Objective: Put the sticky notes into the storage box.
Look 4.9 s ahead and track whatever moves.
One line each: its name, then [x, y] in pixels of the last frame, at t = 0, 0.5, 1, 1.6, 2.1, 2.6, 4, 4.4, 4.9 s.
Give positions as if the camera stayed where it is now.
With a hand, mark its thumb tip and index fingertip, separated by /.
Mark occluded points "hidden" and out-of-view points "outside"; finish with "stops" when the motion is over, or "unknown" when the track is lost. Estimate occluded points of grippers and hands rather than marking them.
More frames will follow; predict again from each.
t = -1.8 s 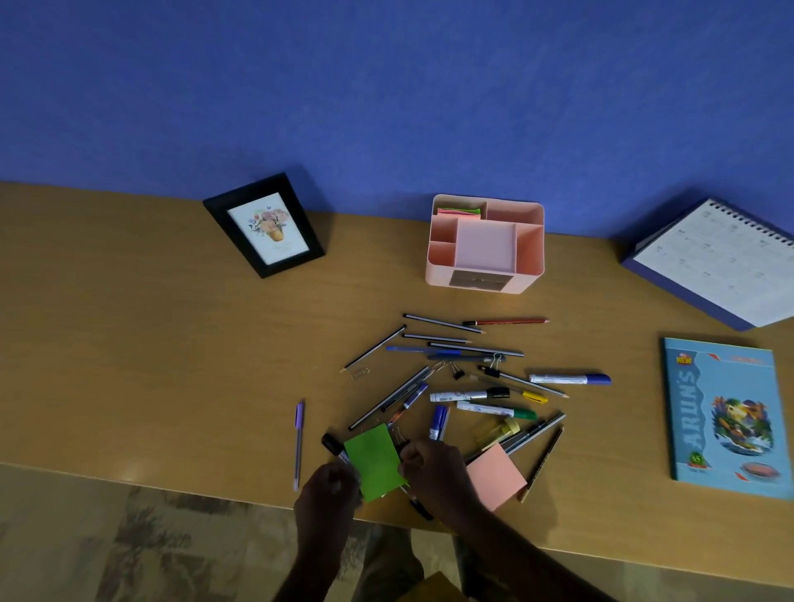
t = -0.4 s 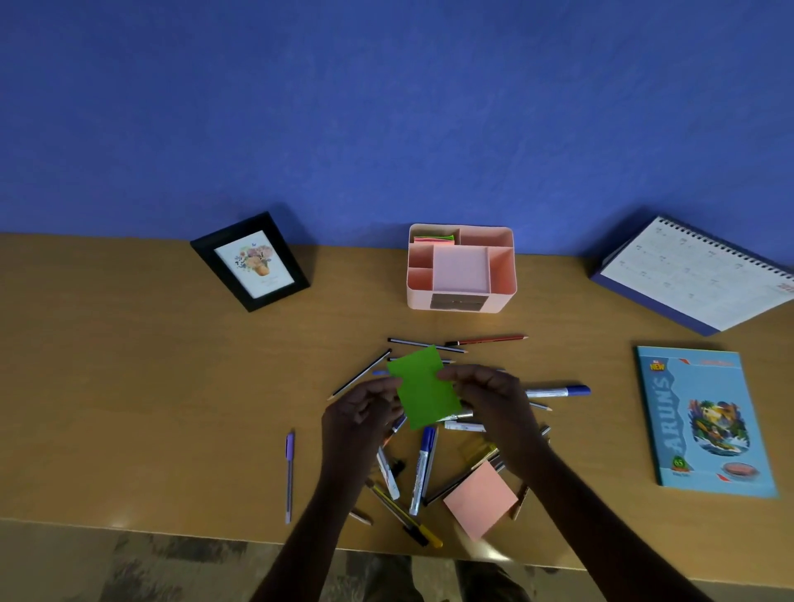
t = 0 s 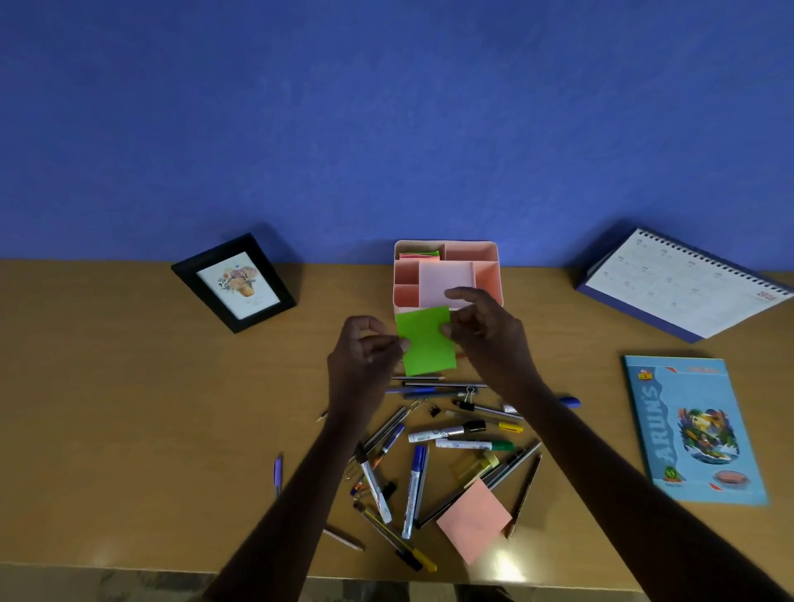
green sticky note pad: [426, 340] [427, 241] [425, 235] [419, 252] stops
pink sticky note pad: [474, 521] [474, 521] [474, 521] [474, 521] [474, 521] [474, 521] [486, 518] [485, 430] [445, 293]
left hand: [403, 346]/[383, 334] [401, 234]/[401, 226] [405, 223]/[404, 222] [391, 245]/[399, 240] [387, 246]/[392, 244] [430, 356]/[435, 348] [474, 494]/[469, 482] [460, 415]/[459, 382] [414, 274]/[418, 268]
right hand: [448, 330]/[450, 299] [464, 226]/[459, 225] [456, 224]/[451, 226] [449, 250]/[445, 253] [456, 255]/[447, 249] [490, 355]/[486, 344] [500, 530]/[504, 521] [513, 417]/[513, 409] [474, 278]/[469, 271]

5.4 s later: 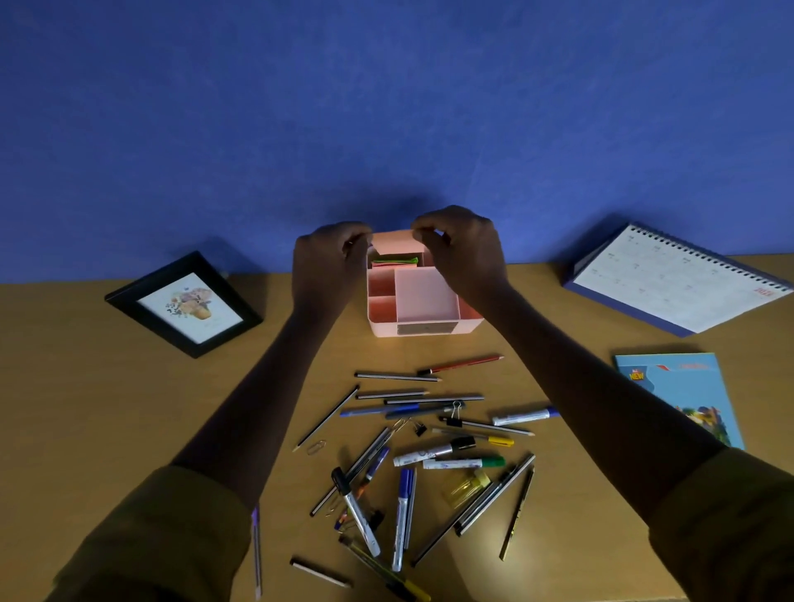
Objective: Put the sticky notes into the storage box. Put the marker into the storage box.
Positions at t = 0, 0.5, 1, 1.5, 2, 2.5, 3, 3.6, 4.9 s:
pink sticky note pad: [397, 242] [393, 256] stops
white marker with black cap: [434, 452] [434, 452] [434, 452] [434, 452] [434, 452] [451, 450] [464, 426] [401, 273] [383, 292]
white marker with green cap: [464, 463] [464, 463] [464, 463] [464, 463] [464, 463] [464, 463] [464, 463] [464, 463] [434, 400]
left hand: [360, 231]/[367, 237] [367, 251]/[369, 254] [359, 251]/[361, 256] [398, 399]/[404, 393] [436, 452]/[438, 445] [446, 452]/[446, 441] [465, 427]/[460, 414] [457, 455]/[451, 429] [421, 420]/[419, 409]
right hand: [423, 227]/[419, 227] [423, 252]/[419, 254] [429, 257]/[424, 252] [471, 387]/[464, 374] [484, 457]/[478, 447] [491, 461]/[486, 457] [481, 419]/[485, 400] [420, 258]/[420, 247] [401, 263]/[408, 263]

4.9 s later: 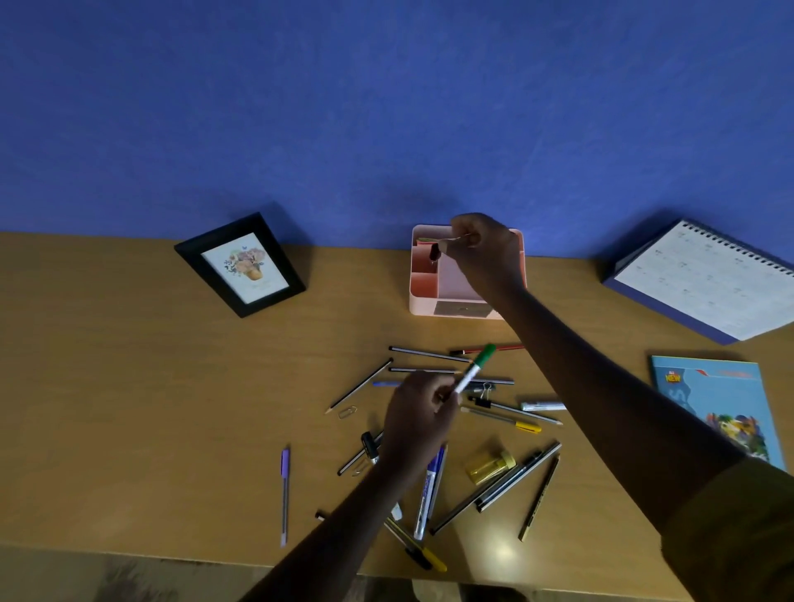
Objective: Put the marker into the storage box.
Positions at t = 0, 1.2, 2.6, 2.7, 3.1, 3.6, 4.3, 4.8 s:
white marker with green cap: [469, 375] [423, 256] [416, 265] stops
white marker with black cap: [377, 462] [377, 462] [399, 459] [408, 454] [421, 422] [439, 238] [425, 253] [425, 259]
white marker with blue cap: [427, 494] [427, 494] [427, 494] [427, 494] [427, 494] [427, 494] [433, 467] [433, 479]
left hand: [456, 391]/[454, 382] [379, 361]/[383, 362] [383, 409]/[371, 419] [386, 403]/[376, 412] [389, 378]/[387, 404] [430, 454]/[420, 447] [443, 457]/[431, 446] [445, 446]/[435, 443]
right hand: [449, 240]/[456, 240] [426, 246]/[424, 237] [390, 404]/[386, 383] [382, 429]/[379, 404] [395, 388]/[390, 376] [449, 220]/[451, 210] [427, 249]/[426, 239] [427, 265]/[428, 233]

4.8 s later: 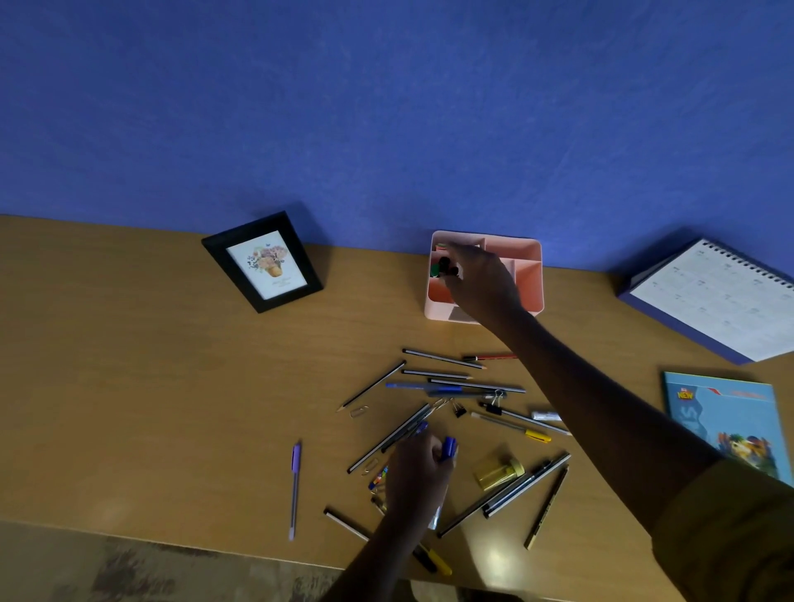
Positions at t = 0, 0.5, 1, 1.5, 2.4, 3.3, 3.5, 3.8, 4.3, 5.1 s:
white marker with blue cap: [442, 482] [440, 414] [457, 325] [465, 243] [454, 259] [444, 254] stops
white marker with blue cap: [548, 416] [548, 416] [548, 416] [548, 416] [548, 416] [591, 421] [600, 415] [597, 411] [534, 340] [442, 252]
left hand: [455, 450]/[445, 447] [446, 393]/[441, 381] [449, 358]/[438, 342] [487, 426]/[473, 409] [462, 422]/[456, 409] [530, 426]/[530, 419] [548, 441]/[549, 428] [546, 415]/[544, 378] [484, 357]/[477, 334] [422, 365]/[422, 353]
right hand: [446, 271]/[448, 239] [437, 347]/[440, 345] [469, 295]/[470, 286] [475, 222]/[474, 213] [462, 260]/[459, 242] [598, 429]/[591, 414] [607, 426]/[602, 411] [581, 412]/[576, 394] [535, 310]/[536, 293] [451, 234]/[444, 237]

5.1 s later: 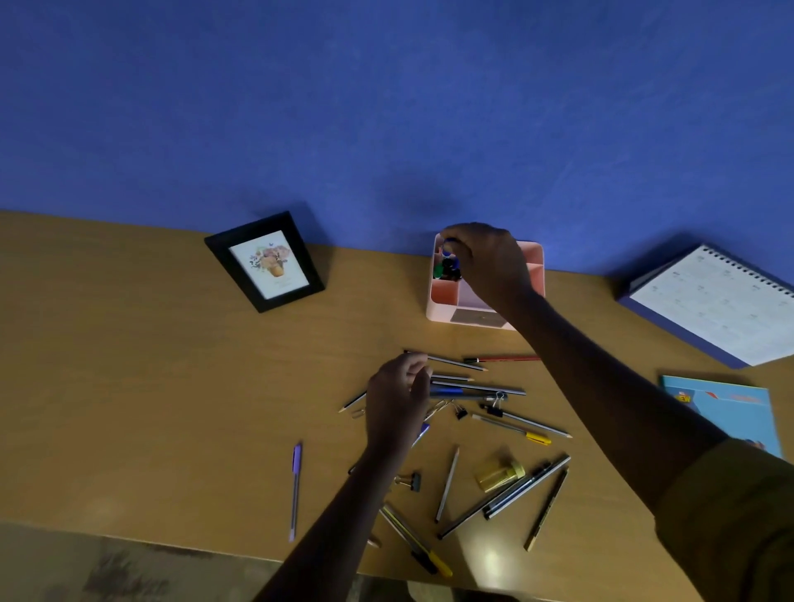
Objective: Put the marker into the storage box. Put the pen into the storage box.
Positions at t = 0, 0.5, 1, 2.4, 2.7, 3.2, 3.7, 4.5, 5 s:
multicolored pen with blue cap: [418, 436] [418, 436] [418, 436] [425, 440] [427, 435] [455, 408] [439, 318] [438, 277] [435, 283]
left hand: [425, 366]/[424, 355] [413, 368]/[413, 357] [405, 376]/[406, 365] [419, 444]/[417, 438] [419, 436]/[417, 430] [466, 392]/[465, 385] [437, 323]/[433, 317] [429, 261]/[433, 261] [430, 267]/[430, 265]
right hand: [455, 237]/[448, 239] [454, 257]/[445, 245] [463, 255]/[457, 235] [492, 470]/[485, 459] [479, 454]/[474, 444] [476, 382]/[473, 374] [463, 303]/[463, 302] [467, 254]/[470, 252] [470, 259]/[476, 247]

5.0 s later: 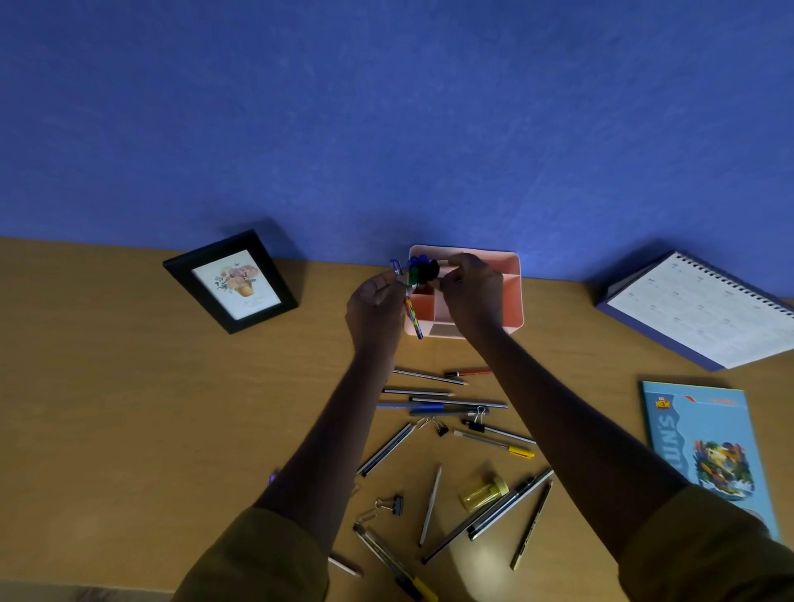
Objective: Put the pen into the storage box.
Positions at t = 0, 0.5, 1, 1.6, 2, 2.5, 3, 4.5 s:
multicolored pen with blue cap: [408, 302] [411, 297] [414, 287] [411, 291] stops
pen with purple cap: [274, 475] [274, 475] [274, 475] [274, 475] [274, 475] [264, 528] [357, 426] [418, 295]
left hand: [403, 283]/[404, 281] [412, 280]/[409, 273] [397, 282]/[394, 272] [304, 392]/[305, 384] [266, 471]/[256, 468] [272, 470]/[272, 478] [362, 382]/[365, 371] [404, 404]/[403, 402]
right hand: [445, 273]/[451, 260] [419, 267]/[417, 253] [418, 263]/[420, 256] [418, 284]/[422, 275] [429, 291]/[435, 278] [408, 369]/[405, 362] [367, 367]/[365, 363] [436, 279]/[438, 279]

